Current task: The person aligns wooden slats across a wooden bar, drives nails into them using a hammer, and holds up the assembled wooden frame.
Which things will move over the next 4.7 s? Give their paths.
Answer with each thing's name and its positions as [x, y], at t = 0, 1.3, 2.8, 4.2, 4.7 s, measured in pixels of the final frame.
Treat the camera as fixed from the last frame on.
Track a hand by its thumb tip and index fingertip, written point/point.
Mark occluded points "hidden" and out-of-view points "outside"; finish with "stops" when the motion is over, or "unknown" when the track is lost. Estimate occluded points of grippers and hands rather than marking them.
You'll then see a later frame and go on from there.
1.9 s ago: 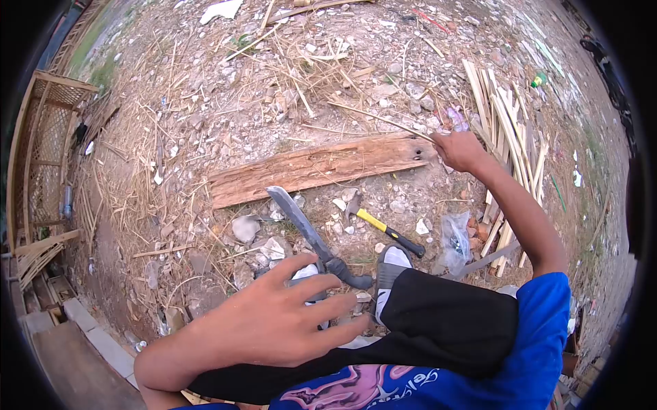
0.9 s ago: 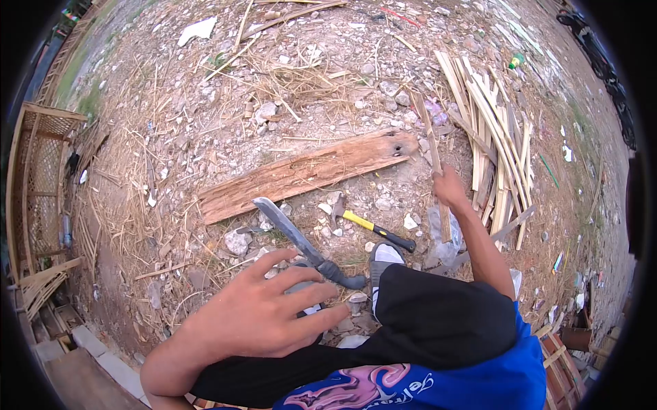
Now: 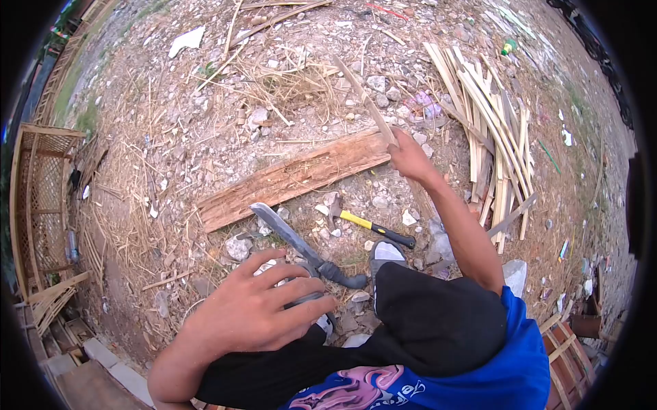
single pale wooden slat: [378, 118] [313, 169] [182, 108] [247, 232] [293, 247]
machete with dark handle: [304, 249] [304, 249] [469, 227] hidden hidden
left hand: [308, 317]/[330, 305] [278, 230]/[278, 231] [183, 221]/[183, 219] [200, 301]/[182, 281] [212, 314]/[199, 287]
right hand: [394, 145]/[393, 133] [301, 201]/[303, 187] [444, 273]/[459, 255] [393, 278]/[370, 229] [402, 250]/[383, 196]

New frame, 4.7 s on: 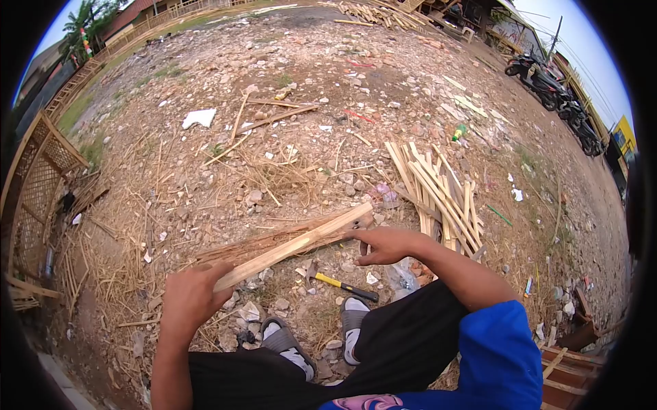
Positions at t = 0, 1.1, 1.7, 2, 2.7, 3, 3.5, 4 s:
single pale wooden slat: [294, 246] [308, 251] [303, 249] [303, 245] [304, 246] [302, 248] [305, 250] [309, 266]
left hand: [231, 290]/[226, 269] [242, 295]/[240, 271] [237, 287]/[215, 267] [232, 282]/[209, 263] [230, 282]/[205, 275] [231, 284]/[205, 279] [238, 286]/[215, 262] [225, 277]/[222, 259]
right hand: [359, 264]/[346, 235] [342, 247]/[344, 228] [341, 245]/[346, 229] [344, 242]/[348, 226] [343, 245]/[347, 227] [343, 247]/[347, 229] [343, 249]/[348, 231] [348, 256]/[353, 237]

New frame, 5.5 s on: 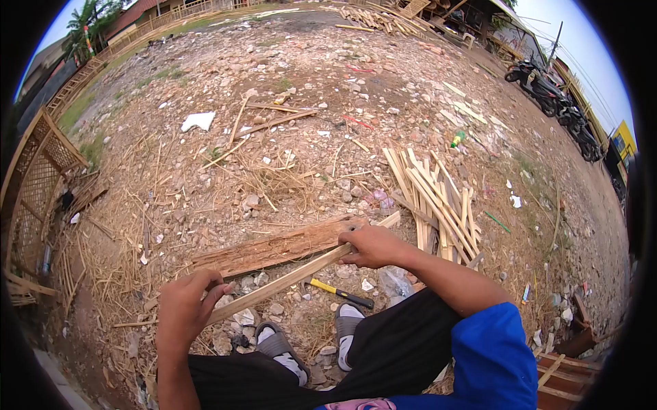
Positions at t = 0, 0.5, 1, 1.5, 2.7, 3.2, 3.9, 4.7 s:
single pale wooden slat: [304, 271] [303, 265] [308, 249] [309, 247] [304, 255] [305, 270] [305, 274] [305, 276]
left hand: [228, 294]/[218, 281] [231, 311]/[213, 304] [209, 293]/[199, 289] [211, 289]/[201, 289] unknown
right hand: [340, 263]/[346, 246] [341, 257]/[349, 241] [359, 234]/[368, 218] [356, 235]/[364, 220] [355, 245]/[365, 233] [356, 249]/[363, 232] [355, 252]/[363, 234] [349, 256]/[358, 239]

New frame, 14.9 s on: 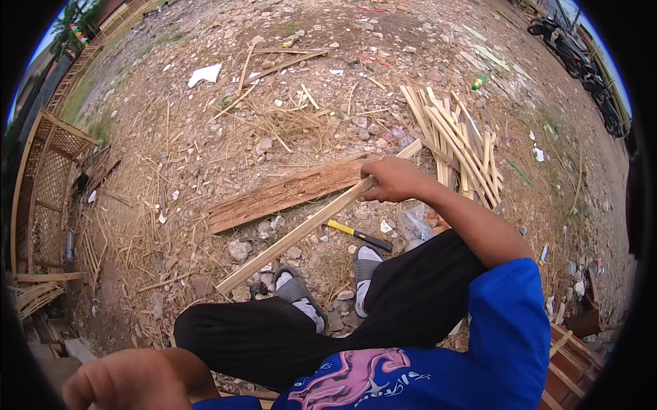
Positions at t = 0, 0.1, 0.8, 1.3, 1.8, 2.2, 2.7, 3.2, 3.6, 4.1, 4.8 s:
single pale wooden slat: [320, 217] [314, 217] [296, 162] [280, 152] [278, 147] [248, 138] [231, 181] [271, 232] [273, 221] stops
wooden frame of a bar with three slats: [462, 143] [462, 143] [462, 143] [469, 154] [476, 154] [457, 130] [280, 143] [240, 203] stops
right hand: [362, 200]/[368, 178] [361, 199]/[368, 178] [451, 157]/[455, 145] [454, 239]/[470, 245] [473, 235]/[478, 242] [484, 220]/[488, 220] [373, 193]/[377, 188] [326, 208]/[330, 197] [330, 210]/[331, 194] [332, 208]/[327, 191] [333, 206]/[327, 191]

